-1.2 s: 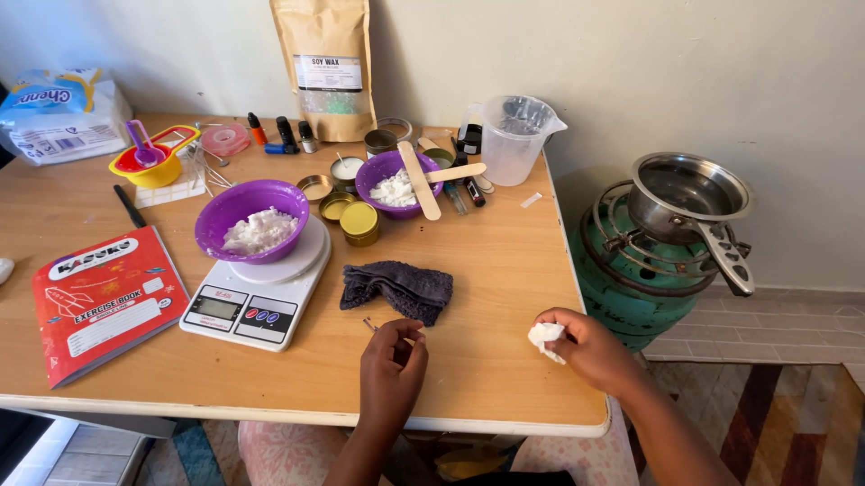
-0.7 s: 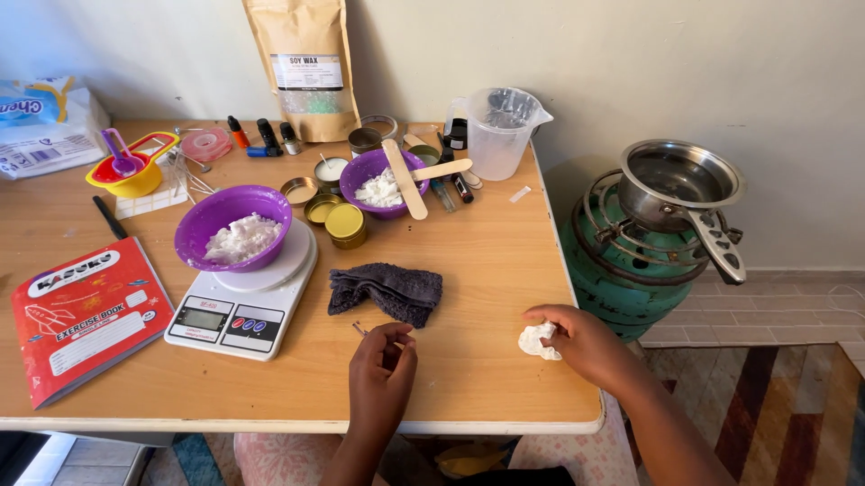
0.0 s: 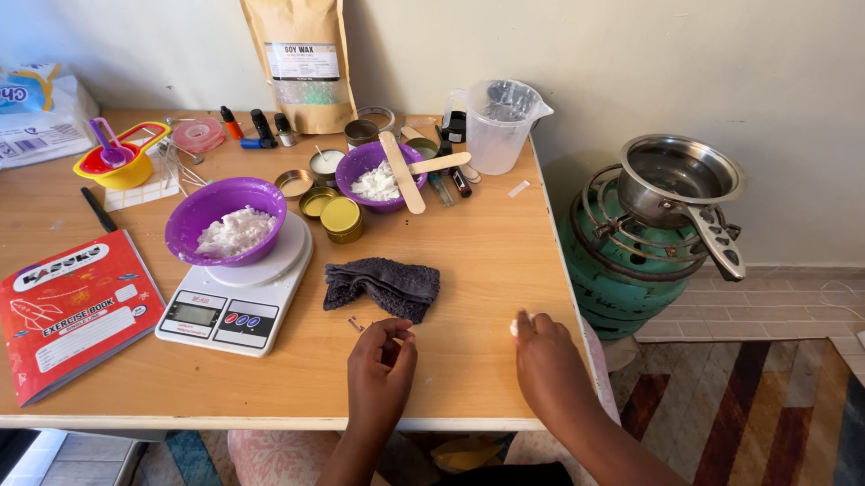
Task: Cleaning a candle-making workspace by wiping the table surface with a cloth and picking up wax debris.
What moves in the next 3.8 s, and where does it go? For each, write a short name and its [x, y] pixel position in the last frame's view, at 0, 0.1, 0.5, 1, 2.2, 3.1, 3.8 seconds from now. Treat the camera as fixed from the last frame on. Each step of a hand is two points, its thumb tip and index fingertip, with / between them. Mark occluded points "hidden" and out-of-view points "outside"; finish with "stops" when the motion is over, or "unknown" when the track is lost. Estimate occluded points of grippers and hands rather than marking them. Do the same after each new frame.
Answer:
crumpled white tissue: [518, 327] [496, 325] [457, 372] [549, 376] [452, 334] hidden hidden
left hand: [407, 341]/[413, 330] [404, 339]/[410, 329] [395, 337]/[400, 330] [395, 336]/[400, 330] [465, 342]/[461, 322] [476, 372]/[466, 388] [467, 373]/[466, 376]
right hand: [524, 349]/[520, 312] [518, 348]/[497, 312] [495, 391]/[454, 390] [559, 407]/[535, 370] [464, 349]/[450, 328] [462, 345]/[459, 297] [441, 402]/[425, 307]

